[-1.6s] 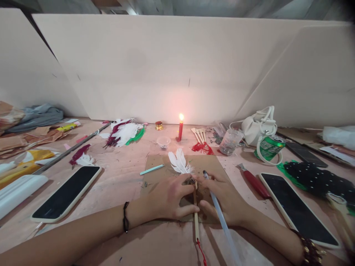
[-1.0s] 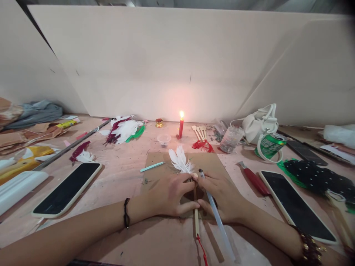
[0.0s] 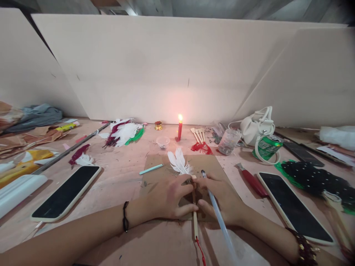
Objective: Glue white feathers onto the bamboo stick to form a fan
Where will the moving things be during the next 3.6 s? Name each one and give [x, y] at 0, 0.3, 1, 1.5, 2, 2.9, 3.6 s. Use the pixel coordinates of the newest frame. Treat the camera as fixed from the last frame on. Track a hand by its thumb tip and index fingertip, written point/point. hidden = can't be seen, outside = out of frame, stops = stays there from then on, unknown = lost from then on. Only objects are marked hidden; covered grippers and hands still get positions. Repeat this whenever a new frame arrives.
bamboo stick with white feathers and red tassel: [194, 203] [195, 204] [196, 209] [196, 210] [195, 210] [199, 208] [195, 202]
translucent glue stick: [219, 213] [220, 209] [219, 201] [224, 212] [222, 213] [227, 206] [222, 198]
left hand: [197, 211]/[194, 195] [197, 211]/[196, 195] [196, 201]/[186, 198] [199, 190]/[187, 201] unknown
right hand: [198, 201]/[192, 187] [199, 194]/[205, 193] [198, 190]/[206, 182] [200, 198]/[207, 188] [198, 200]/[205, 191] [201, 186]/[208, 183] [205, 174]/[204, 179]

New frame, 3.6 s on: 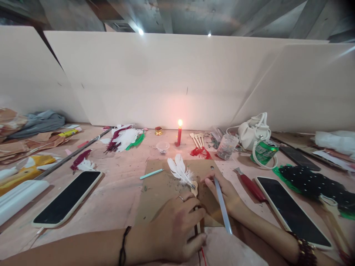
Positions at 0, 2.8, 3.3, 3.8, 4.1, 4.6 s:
translucent glue stick: [222, 203] hidden hidden [236, 209] [227, 214] [186, 208]
bunch of white feathers: [126, 137] hidden [126, 131] [139, 192] [150, 187] [150, 187]

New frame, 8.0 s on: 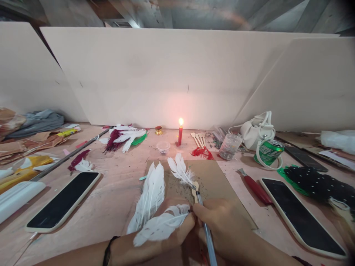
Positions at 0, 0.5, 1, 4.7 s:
translucent glue stick: [208, 235] [227, 240] [232, 232] [241, 236]
single white feather: [161, 225] [157, 239] [164, 245] [140, 240]
right hand: [200, 220]/[200, 223] [203, 216]/[210, 230] [206, 210]/[209, 223] [204, 210]/[204, 222]

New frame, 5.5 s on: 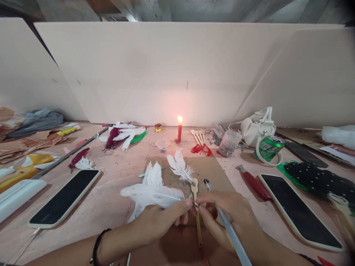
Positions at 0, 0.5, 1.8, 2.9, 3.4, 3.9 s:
translucent glue stick: [230, 229] [223, 235] [205, 233] [257, 145] [239, 130] [249, 150]
single white feather: [154, 195] [166, 184] [171, 182] [139, 170] [160, 160] [189, 157]
right hand: [202, 207]/[194, 211] [199, 215]/[197, 228] [197, 216]/[192, 217] [240, 139]/[237, 141] [237, 129]/[233, 130] [219, 138]/[225, 141]

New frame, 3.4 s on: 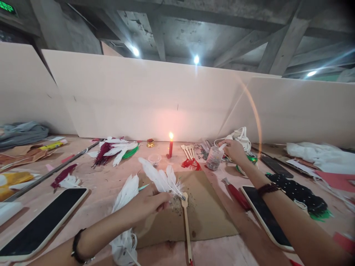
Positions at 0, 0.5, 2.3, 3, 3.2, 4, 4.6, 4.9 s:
translucent glue stick: [223, 147] [229, 165] [196, 182] [192, 185] [190, 185] [190, 179] [190, 184] [190, 183]
single white feather: [155, 176] [181, 172] [179, 173] [177, 175] stops
left hand: [175, 194]/[164, 210] [184, 193]/[174, 199] [194, 227]/[190, 214] [193, 230]/[190, 219] stops
right hand: [222, 146]/[219, 147] [205, 155]/[211, 157] [181, 175]/[186, 174] [180, 177]/[183, 174] [181, 177]/[183, 173] [184, 171]/[186, 173] [180, 177]/[183, 174] [180, 175]/[183, 175]

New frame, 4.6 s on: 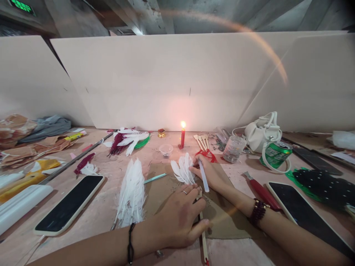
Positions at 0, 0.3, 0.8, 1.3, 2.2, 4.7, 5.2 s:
translucent glue stick: [204, 176] [204, 174] [207, 173] [210, 173] [209, 175] [226, 176] [230, 177]
single white feather: [189, 167] [188, 167] [191, 164] [191, 164] [190, 165] [209, 177] [209, 177]
left hand: [207, 225]/[204, 213] [207, 224]/[203, 213] [208, 226]/[207, 205] [209, 226]/[203, 206] [211, 225]/[206, 197] unknown

